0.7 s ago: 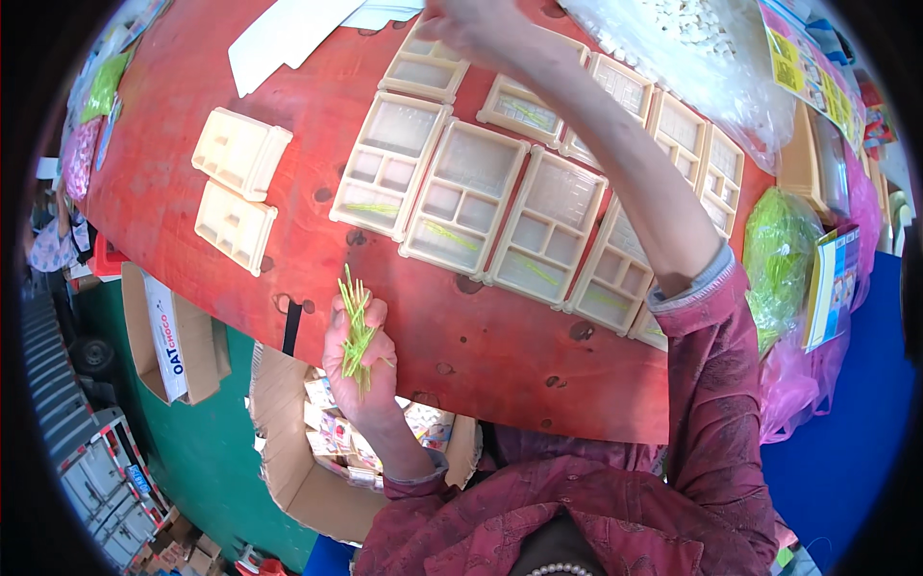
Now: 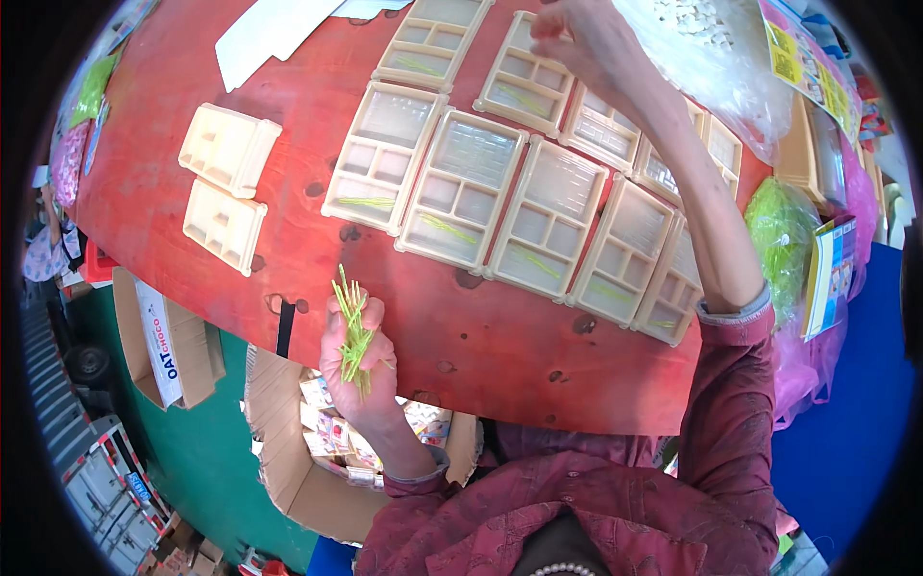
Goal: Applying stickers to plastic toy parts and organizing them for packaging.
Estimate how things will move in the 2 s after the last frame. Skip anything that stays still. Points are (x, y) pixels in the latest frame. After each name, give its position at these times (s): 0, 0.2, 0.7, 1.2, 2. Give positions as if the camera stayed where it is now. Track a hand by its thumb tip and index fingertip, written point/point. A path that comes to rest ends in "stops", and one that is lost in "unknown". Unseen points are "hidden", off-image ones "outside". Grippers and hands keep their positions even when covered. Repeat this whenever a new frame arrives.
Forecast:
bunch of thin green plastic sticks: (353, 331) (355, 330) (354, 329) (463, 335) (549, 336)
left hand: (328, 320)/(335, 310) (331, 317)/(337, 307) (330, 312)/(335, 303) (441, 306)/(449, 290) (550, 306)/(556, 288)
right hand: (542, 46)/(546, 40) (539, 75)/(542, 69) (616, 116)/(615, 106) (554, 221)/(549, 221) (638, 152)/(627, 165)

